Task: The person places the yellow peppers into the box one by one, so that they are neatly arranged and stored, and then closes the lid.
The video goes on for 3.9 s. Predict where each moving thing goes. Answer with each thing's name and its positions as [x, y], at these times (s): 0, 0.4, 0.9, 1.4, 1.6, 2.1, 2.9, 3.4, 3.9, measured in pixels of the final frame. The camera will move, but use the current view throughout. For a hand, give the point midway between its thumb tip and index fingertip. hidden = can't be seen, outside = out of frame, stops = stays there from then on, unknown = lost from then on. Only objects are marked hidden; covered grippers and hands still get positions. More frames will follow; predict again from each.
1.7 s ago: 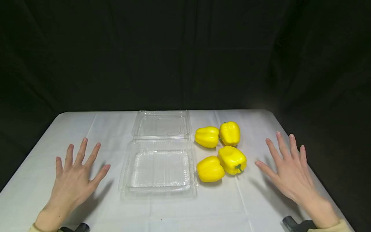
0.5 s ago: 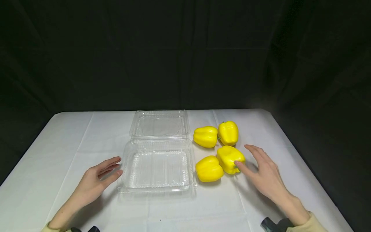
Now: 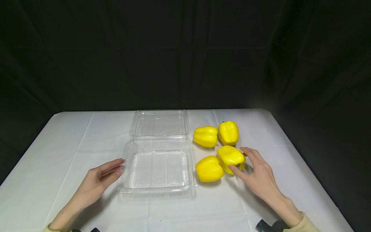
yellow bell pepper: [231, 160] [231, 160] [231, 160] [232, 159] [232, 159] [233, 155] [225, 148] [218, 146] [212, 145]
right hand: [239, 156] [238, 157] [239, 157] [240, 158] [240, 157] [244, 154] [237, 147] [231, 145] [225, 144]

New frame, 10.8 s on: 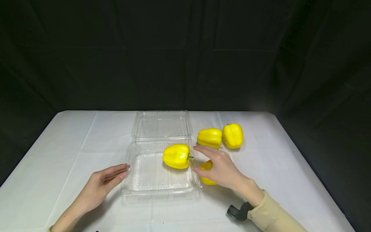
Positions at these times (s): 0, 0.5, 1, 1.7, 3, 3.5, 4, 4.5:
right hand: [200, 156] [208, 160] [213, 162] [218, 165] [221, 167] stops

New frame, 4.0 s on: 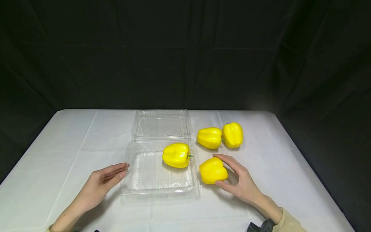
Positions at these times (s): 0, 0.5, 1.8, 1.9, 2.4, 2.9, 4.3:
yellow bell pepper: [213, 171] [213, 171] [213, 170] [213, 170] [214, 169] [215, 169] [216, 161]
right hand: [221, 167] [221, 166] [220, 166] [221, 166] [221, 165] [222, 164] [224, 156]

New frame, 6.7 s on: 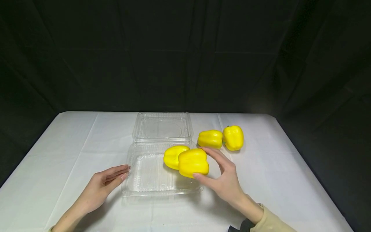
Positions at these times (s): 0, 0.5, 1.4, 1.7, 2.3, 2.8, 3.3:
yellow bell pepper: [194, 163] [184, 164] [172, 165] [167, 166] [158, 165] [153, 165] [147, 165]
right hand: [204, 159] [195, 160] [182, 161] [178, 161] [169, 160] [164, 160] [159, 159]

